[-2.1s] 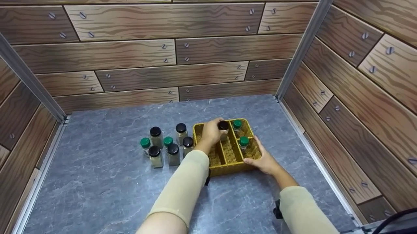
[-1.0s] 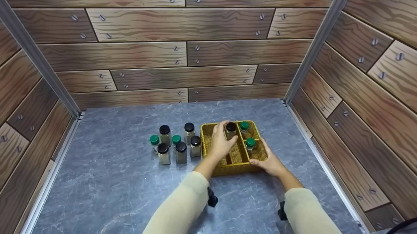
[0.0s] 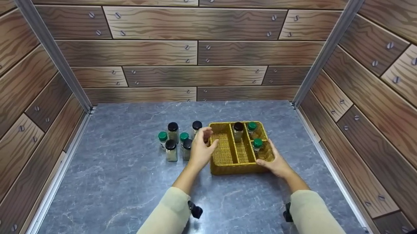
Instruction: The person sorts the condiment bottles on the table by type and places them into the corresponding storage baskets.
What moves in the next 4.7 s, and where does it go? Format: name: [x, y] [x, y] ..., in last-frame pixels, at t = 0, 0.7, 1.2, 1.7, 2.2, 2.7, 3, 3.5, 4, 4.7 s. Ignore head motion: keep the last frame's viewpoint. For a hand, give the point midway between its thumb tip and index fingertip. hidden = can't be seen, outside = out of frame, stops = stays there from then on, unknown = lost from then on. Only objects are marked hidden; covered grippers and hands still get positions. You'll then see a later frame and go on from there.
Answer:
left hand: [221, 137] [187, 140] [179, 145] [180, 146] [180, 147] [180, 147] [181, 148] [181, 148] [180, 148] [183, 138]

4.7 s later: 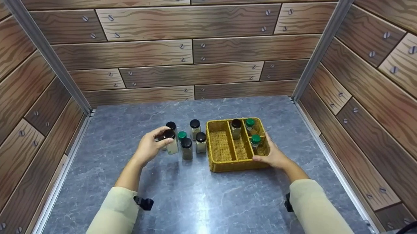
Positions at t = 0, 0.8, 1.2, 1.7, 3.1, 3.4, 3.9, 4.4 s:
black-capped jar of pale spice: [171, 142] [188, 137] [199, 133] [212, 129] [217, 129] stops
left hand: [180, 137] [199, 134] [209, 130] [222, 127] [226, 127] stops

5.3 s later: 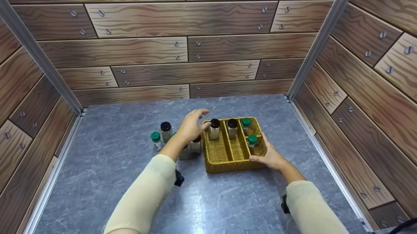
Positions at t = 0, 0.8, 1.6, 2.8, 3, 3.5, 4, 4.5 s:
small green-capped shaker: [157, 141] [157, 141] [157, 141] [157, 142] [157, 141] [156, 143] [159, 139] [180, 134]
left hand: [216, 121] [186, 126] [165, 134] [165, 139] [165, 139] [166, 139] [169, 137] [190, 132]

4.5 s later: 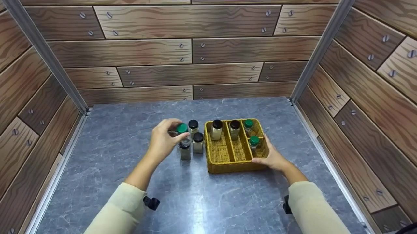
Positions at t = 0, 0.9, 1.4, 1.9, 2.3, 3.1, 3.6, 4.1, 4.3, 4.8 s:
small green-capped shaker: [183, 134] [228, 139] [242, 143] [254, 144] [258, 146] [258, 150] stops
left hand: [193, 132] [238, 137] [251, 141] [263, 141] [267, 145] [264, 150] [264, 152] [265, 152] [264, 151] [260, 147]

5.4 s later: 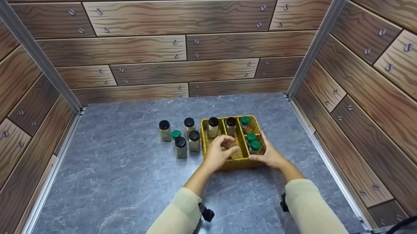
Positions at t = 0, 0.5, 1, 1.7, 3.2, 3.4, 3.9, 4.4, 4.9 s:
left hand: [242, 147] [224, 155] [206, 163] [192, 158] [190, 145] [190, 145] [191, 145] stops

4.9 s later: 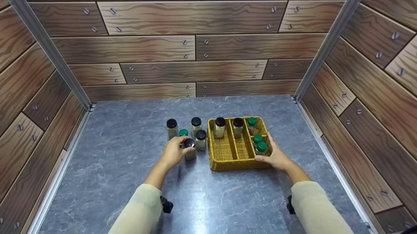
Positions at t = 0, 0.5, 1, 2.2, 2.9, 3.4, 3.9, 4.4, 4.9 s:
black-capped jar of dark spice: [190, 149] [190, 150] [195, 144] [234, 129] [243, 133] [240, 137] stops
left hand: [200, 146] [200, 145] [206, 141] [243, 128] [252, 130] [249, 135] stops

